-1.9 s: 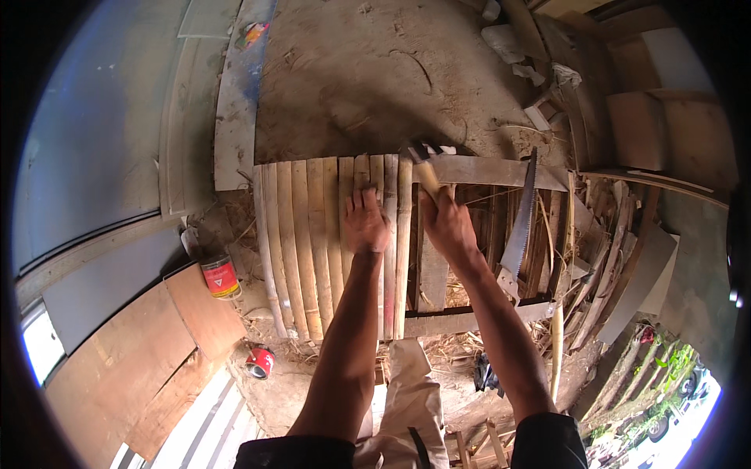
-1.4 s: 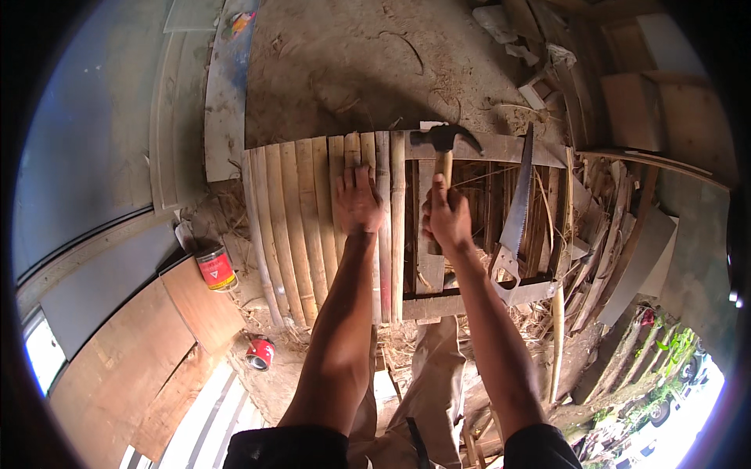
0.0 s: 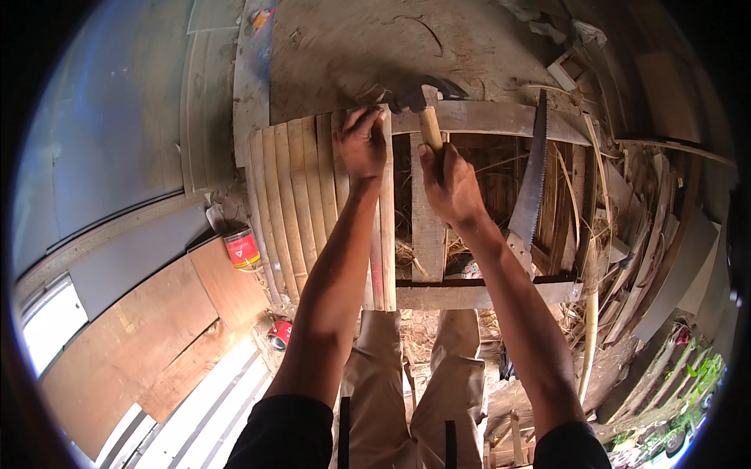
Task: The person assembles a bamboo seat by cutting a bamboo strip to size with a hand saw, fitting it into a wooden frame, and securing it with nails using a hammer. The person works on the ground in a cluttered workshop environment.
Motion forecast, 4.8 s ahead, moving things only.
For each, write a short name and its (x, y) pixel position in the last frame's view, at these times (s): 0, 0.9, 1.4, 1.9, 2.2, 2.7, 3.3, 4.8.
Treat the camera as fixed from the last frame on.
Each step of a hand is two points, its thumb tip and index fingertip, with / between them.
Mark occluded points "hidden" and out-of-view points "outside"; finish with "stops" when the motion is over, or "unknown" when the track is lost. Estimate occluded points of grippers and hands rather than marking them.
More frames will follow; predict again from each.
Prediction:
claw hammer with wooden handle: (429, 122) (429, 116) (429, 124) (422, 135) (437, 143) (427, 143) (433, 161) (443, 158)
left hand: (379, 115)/(377, 109) (397, 128)/(382, 114) (399, 156)/(370, 131) (401, 159)/(375, 132) (403, 159)/(389, 129) (407, 161)/(389, 129) stops
right hand: (422, 148)/(432, 161) (426, 152)/(444, 147) (425, 164)/(438, 157) (420, 165)/(432, 143) (423, 170)/(436, 148) (428, 173)/(437, 158) (409, 171)/(411, 159) (412, 158)/(411, 139)

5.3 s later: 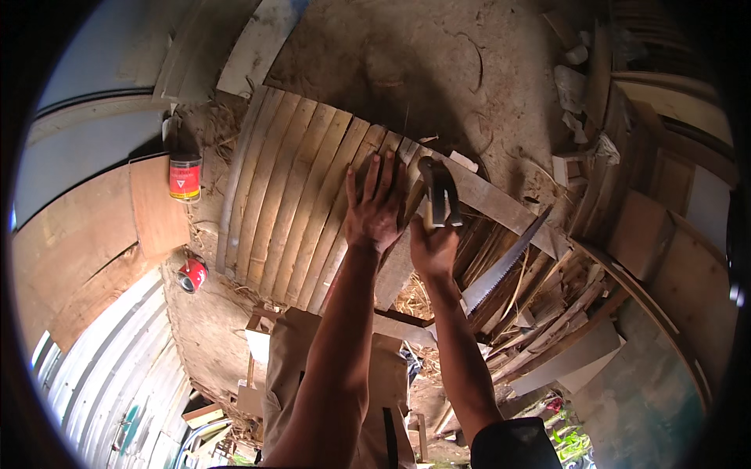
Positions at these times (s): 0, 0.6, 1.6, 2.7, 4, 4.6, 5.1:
claw hammer with wooden handle: (437, 199) (437, 200) (474, 215) (457, 303) (400, 304) (394, 317) (339, 327)
right hand: (422, 225)/(439, 201) (424, 222)/(428, 215) (442, 199)/(448, 194) (427, 316)/(417, 329) (384, 308)/(390, 307) (383, 323)/(388, 321) (316, 325)/(321, 324)

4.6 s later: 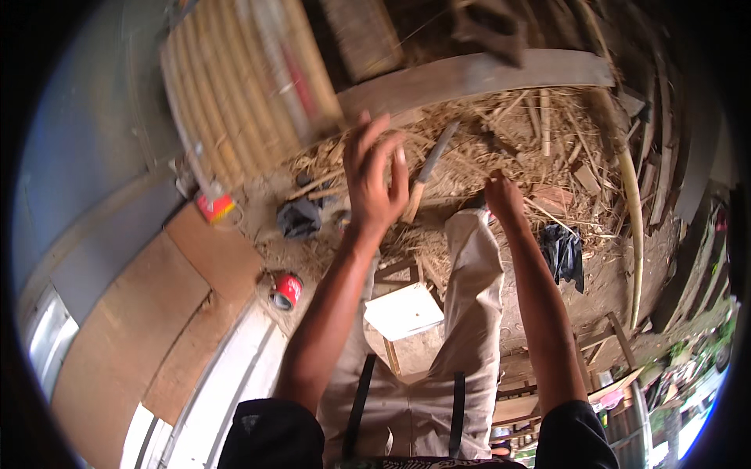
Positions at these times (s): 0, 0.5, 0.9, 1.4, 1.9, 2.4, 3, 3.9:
claw hammer with wooden handle: (495, 168) (431, 215) (431, 215) hidden hidden hidden hidden hidden
left hand: (393, 155)/(393, 140) (306, 251)/(306, 244) (295, 238)/(300, 230) (284, 267)/(294, 260) (459, 314)/(458, 301) (610, 348)/(605, 331) (658, 305)/(649, 297) (714, 222)/(707, 220)
right hand: (488, 184)/(493, 180) (404, 233)/(411, 230) (402, 199)/(407, 197) (475, 373)/(468, 365) (566, 373)/(558, 364) (594, 373)/(587, 366) (628, 343)/(617, 340) (689, 289)/(681, 286)

